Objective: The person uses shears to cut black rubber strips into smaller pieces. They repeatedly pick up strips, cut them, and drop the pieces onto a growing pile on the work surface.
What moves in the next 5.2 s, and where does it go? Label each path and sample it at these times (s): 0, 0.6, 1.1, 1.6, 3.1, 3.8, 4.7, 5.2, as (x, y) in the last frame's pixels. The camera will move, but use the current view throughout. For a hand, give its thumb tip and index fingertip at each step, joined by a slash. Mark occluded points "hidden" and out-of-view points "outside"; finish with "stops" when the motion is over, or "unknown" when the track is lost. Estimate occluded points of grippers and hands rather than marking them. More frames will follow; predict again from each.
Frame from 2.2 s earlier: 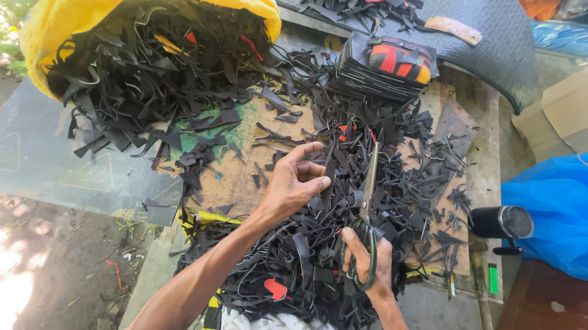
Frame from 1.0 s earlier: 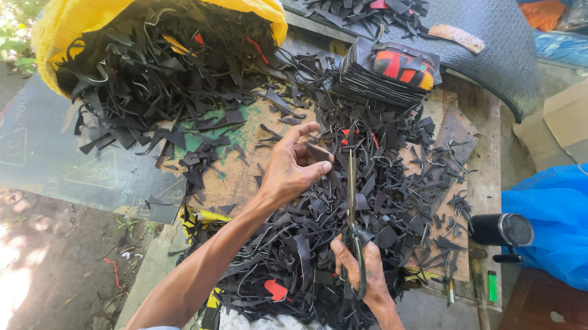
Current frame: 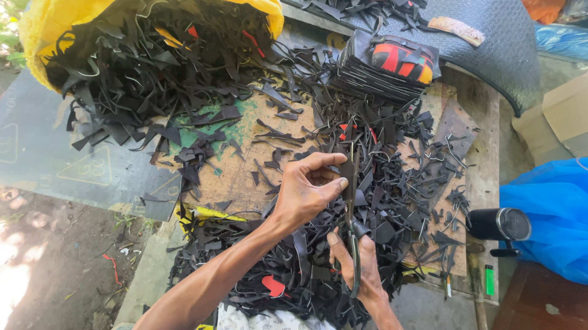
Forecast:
large metal shears: (350, 220) (353, 231) (394, 224) (392, 218) (430, 220) (412, 218) (364, 222) (359, 223)
small black rubber piece: (348, 171) (350, 183) hidden hidden hidden hidden hidden hidden
small black rubber piece: hidden hidden hidden hidden hidden (340, 154) (329, 167) (343, 162)
heap of black rubber scraps: (323, 224) (323, 224) (323, 224) (323, 224) (383, 205) (371, 212) (330, 241) (330, 241)
left hand: (344, 183)/(344, 159) (347, 194)/(349, 173) (318, 231)/(331, 225) (350, 180)/(329, 121) (397, 151)/(415, 125) (347, 172)/(342, 163) (326, 172)/(326, 150) (341, 164)/(344, 147)
right hand: (331, 237)/(333, 242) (334, 244)/(333, 254) (373, 235)/(373, 256) (372, 233)/(373, 254) (409, 230)/(406, 249) (392, 226)/(393, 243) (341, 241)/(344, 252) (339, 240)/(341, 251)

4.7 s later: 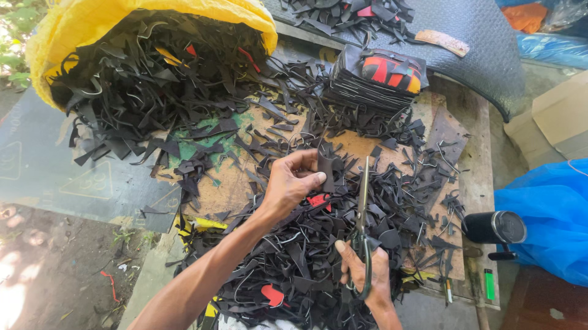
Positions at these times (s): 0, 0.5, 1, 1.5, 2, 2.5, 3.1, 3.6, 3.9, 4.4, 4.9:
large metal shears: (361, 225) (357, 226) (355, 229) (354, 233) (355, 235) (358, 233) (358, 257) (354, 260) (354, 260) (362, 257) (351, 255)
small black rubber piece: (325, 171) (338, 167) (352, 173) (353, 179) (353, 184) (355, 190) (357, 213) (348, 193) (341, 209) (339, 204) (338, 182)
left hand: (323, 177)/(322, 155) (337, 168)/(339, 152) (348, 183)/(354, 160) (349, 190)/(354, 166) (349, 194)/(355, 171) (352, 200)/(357, 179) (354, 225)/(358, 202) (346, 199)/(349, 188) (349, 215)/(343, 206) (340, 211)/(337, 193) (333, 196)/(323, 167)
right hand: (339, 244)/(343, 255) (338, 244)/(340, 255) (331, 254)/(336, 243) (337, 247)/(338, 255) (337, 249)/(337, 261) (338, 247)/(340, 261) (341, 268)/(342, 292) (336, 278)/(336, 285) (339, 273)/(335, 280) (347, 268)/(345, 288) (335, 269)/(337, 287)

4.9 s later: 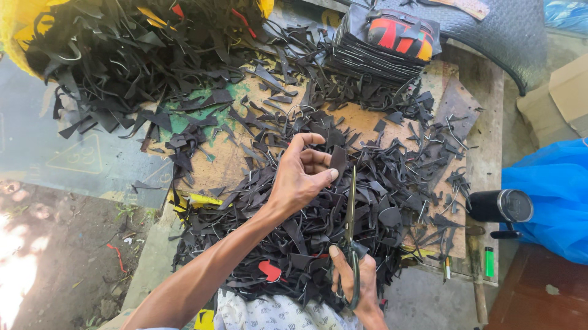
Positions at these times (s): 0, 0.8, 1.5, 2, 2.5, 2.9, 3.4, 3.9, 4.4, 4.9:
large metal shears: (350, 236) (348, 231) (348, 229) (348, 230) (350, 232) (351, 232) (348, 233) (352, 236) (376, 228) (372, 230)
small black rubber piece: (338, 160) (345, 163) (348, 167) (347, 169) (348, 171) (349, 172) (348, 173) (352, 191) (337, 183) hidden
left hand: (333, 175)/(323, 145) (341, 181)/(345, 148) (344, 184)/(346, 152) (344, 184)/(347, 154) (344, 186)/(350, 158) (345, 187)/(349, 159) (345, 189)/(347, 162) (349, 207)/(354, 181) (330, 189)/(335, 178) (309, 91)/(299, 77)
right hand: (333, 249)/(334, 266) (326, 261)/(330, 245) (324, 251)/(330, 248) (328, 245)/(332, 252) (334, 245)/(332, 255) (335, 246)/(335, 265) (332, 249)/(331, 261) (338, 245)/(335, 262) (359, 240)/(357, 258) (357, 239)/(355, 261)

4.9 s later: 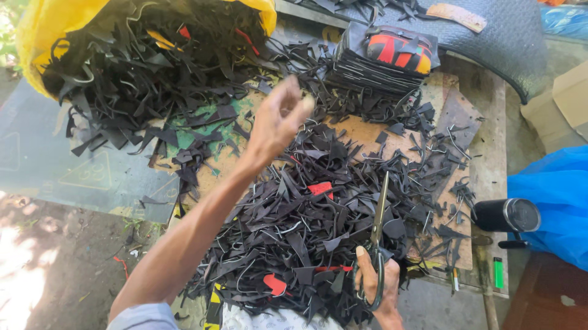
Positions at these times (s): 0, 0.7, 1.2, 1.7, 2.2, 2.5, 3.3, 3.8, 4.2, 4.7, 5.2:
large metal shears: (376, 239) (369, 238) (378, 242) (386, 201) (386, 199) (379, 203) (356, 220) (356, 222) stops
small black rubber piece: hidden hidden (354, 171) (351, 200) (348, 202) (345, 182) (353, 157) (350, 165) stops
left hand: (310, 104)/(301, 90) (345, 159)/(335, 139) (340, 175)/(343, 167) (334, 209)/(338, 204) (334, 231)/(343, 222) (341, 194)/(343, 178) (353, 169)/(355, 146) (350, 177)/(352, 152) (353, 179)/(354, 152) stops
right hand: (360, 249)/(359, 271) (355, 250)/(356, 271) (357, 253)/(357, 270) (362, 219)/(358, 220) (358, 217)/(359, 216) (353, 219)/(352, 223) (330, 248)/(339, 234) (329, 247)/(340, 239) (336, 241)/(339, 243) (340, 237)/(340, 246) (343, 238)/(344, 258)

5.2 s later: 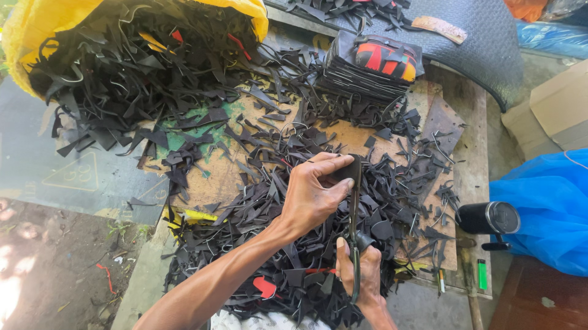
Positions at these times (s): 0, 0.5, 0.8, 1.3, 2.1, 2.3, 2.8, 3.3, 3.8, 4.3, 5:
large metal shears: (355, 225) (356, 224) (359, 225) (349, 227) (349, 224) (351, 223) (353, 225) (354, 226) (352, 226) (370, 225) (374, 224)
small black rubber piece: (349, 171) (350, 178) (353, 181) (329, 154) (340, 165) (345, 168) (349, 173) (350, 176) (350, 177) (344, 177) hidden
left hand: (350, 183)/(352, 158) (352, 190)/(355, 166) (351, 195)/(343, 165) (333, 157)/(333, 142) (345, 175)/(347, 152) (347, 181)/(350, 156) (351, 185)/(353, 161) (351, 189)/(354, 165) (351, 189)/(354, 167) (345, 193)/(334, 144) (334, 145)/(306, 96)
right hand: (338, 240)/(339, 260) (338, 239)/(339, 249) (343, 236)/(344, 256) (333, 243)/(334, 259) (325, 251)/(332, 239) (324, 251)/(333, 237) (333, 241)/(335, 245) (337, 240)/(338, 258) (335, 241)/(336, 255) (353, 235)/(352, 256) (357, 238)/(360, 258)

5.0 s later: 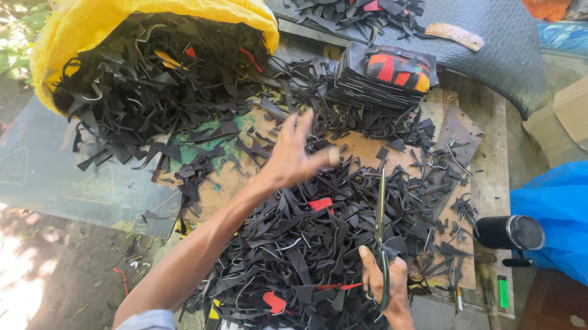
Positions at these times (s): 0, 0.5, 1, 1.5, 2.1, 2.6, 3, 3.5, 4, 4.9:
large metal shears: (380, 237) (378, 238) (423, 255) (427, 288) (381, 281) (352, 267) (323, 258) (324, 257) (328, 260) (336, 264)
red rubber piece: (321, 204) (328, 204) (272, 188) (272, 188) (277, 180) (282, 189) (293, 212) (292, 223) (297, 229) (300, 223)
heap of black rubber scraps: (323, 238) (323, 246) (317, 238) (315, 244) (293, 266) stops
left hand: (339, 157)/(311, 108) (328, 223)/(331, 199) (234, 185)/(224, 162) (269, 239)/(252, 206) (279, 180)/(277, 174) (290, 185)/(284, 164) (302, 212)/(303, 190) (302, 224)/(305, 202) (305, 229)/(310, 207) (308, 225)/(297, 191)
right hand: (363, 252)/(366, 272) (363, 249)/(367, 273) (406, 268)/(413, 286) (414, 294)/(433, 315) (369, 285)/(386, 300) (334, 291)/(338, 289) (299, 287)/(311, 279) (297, 294)/(312, 277) (314, 279)/(316, 286) (321, 277)/(323, 296)

